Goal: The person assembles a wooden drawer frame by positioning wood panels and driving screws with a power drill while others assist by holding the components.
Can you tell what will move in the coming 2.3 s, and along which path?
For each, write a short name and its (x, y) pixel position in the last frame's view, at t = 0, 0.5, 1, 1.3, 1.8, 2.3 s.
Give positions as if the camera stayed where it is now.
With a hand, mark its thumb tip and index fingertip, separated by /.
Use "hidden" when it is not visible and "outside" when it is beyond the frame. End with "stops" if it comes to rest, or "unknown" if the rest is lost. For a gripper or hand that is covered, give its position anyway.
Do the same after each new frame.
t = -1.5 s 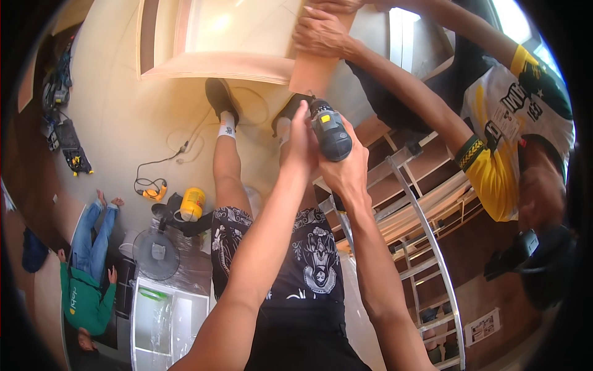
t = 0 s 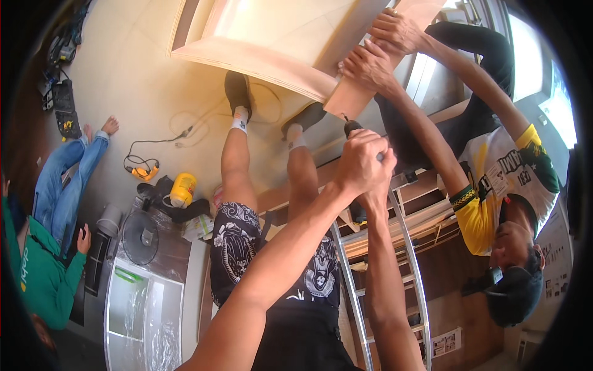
black and yellow cordless drill: (361, 145) (359, 142) (363, 154) (357, 207) (339, 242) (353, 241)
left hand: (389, 151)/(382, 155) (383, 145)/(375, 149) (360, 132)/(353, 110) (327, 117)/(328, 97) (323, 123)/(320, 103) (180, 197)/(178, 191)
right hand: (355, 156)/(369, 148) (351, 154)/(364, 148) (354, 165)/(368, 140) (353, 218)/(367, 194) (331, 251)/(334, 244) (349, 248)/(351, 239)

